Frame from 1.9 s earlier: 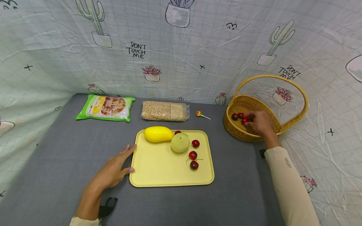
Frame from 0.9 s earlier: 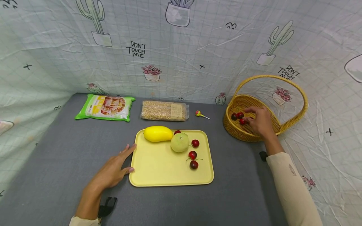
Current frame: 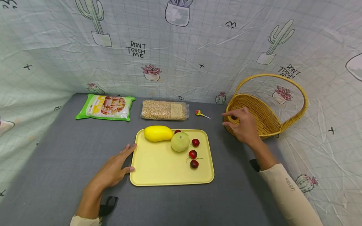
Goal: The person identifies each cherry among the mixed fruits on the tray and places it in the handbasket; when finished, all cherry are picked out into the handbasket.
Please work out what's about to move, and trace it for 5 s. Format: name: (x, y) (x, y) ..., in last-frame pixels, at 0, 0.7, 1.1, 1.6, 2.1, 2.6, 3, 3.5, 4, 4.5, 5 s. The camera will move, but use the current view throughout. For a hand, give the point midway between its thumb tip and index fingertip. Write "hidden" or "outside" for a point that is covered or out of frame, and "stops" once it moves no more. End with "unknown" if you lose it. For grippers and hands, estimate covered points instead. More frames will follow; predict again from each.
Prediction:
red cherry with stem: (178, 132) (178, 132) (178, 132) (178, 132) (178, 132) (178, 132) (177, 132) (182, 131) (187, 130) (194, 125) (202, 119)
right hand: (222, 119) (202, 131) (193, 133) (188, 135) (186, 135) (188, 133) (187, 134) (192, 133) (196, 132) (203, 129) (213, 123)

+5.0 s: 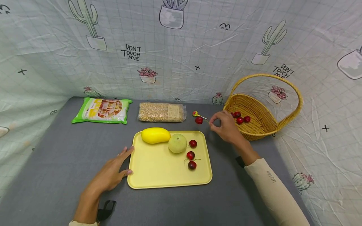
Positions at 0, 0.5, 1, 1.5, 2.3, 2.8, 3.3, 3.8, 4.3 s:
red cherry with stem: (199, 120) (209, 115) (220, 113) (231, 113) (236, 116) (234, 120) stops
right hand: (209, 124) (220, 120) (231, 118) (241, 119) (245, 121) (244, 124) (244, 123) (244, 118) (236, 118)

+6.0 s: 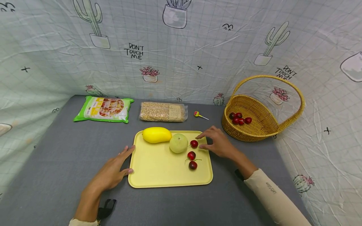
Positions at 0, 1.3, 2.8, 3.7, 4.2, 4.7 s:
red cherry with stem: (194, 144) (199, 142) (223, 123) (240, 116) (247, 113) (248, 113)
right hand: (197, 144) (197, 144) (221, 125) (240, 116) (247, 113) (248, 113)

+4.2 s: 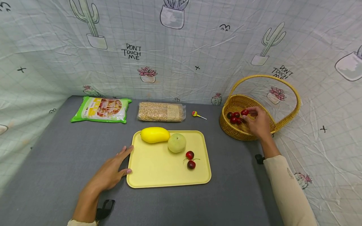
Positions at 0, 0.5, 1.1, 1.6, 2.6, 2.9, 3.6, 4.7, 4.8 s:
right hand: (244, 113) (245, 113) (244, 114) (243, 115) (246, 107) (243, 107) (222, 119) (196, 148) (194, 150)

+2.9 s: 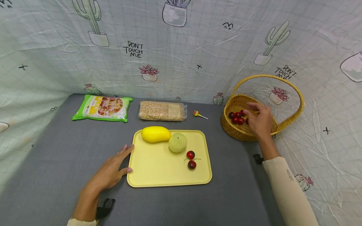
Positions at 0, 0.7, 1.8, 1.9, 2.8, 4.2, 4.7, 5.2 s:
bright red cherry with stem: (191, 154) (191, 154) (191, 154) (191, 154) (190, 154) (208, 139) (221, 129) (232, 123)
right hand: (245, 107) (224, 119) (198, 147) (196, 150) (189, 156) (207, 140) (221, 129) (232, 122)

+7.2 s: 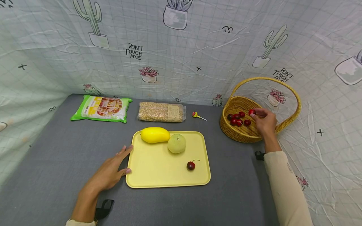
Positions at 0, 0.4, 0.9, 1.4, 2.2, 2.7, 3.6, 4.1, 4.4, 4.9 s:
right hand: (253, 110) (252, 112) (250, 116) (249, 116) (248, 108) (232, 115) (202, 150) (192, 164) (189, 168) (187, 169)

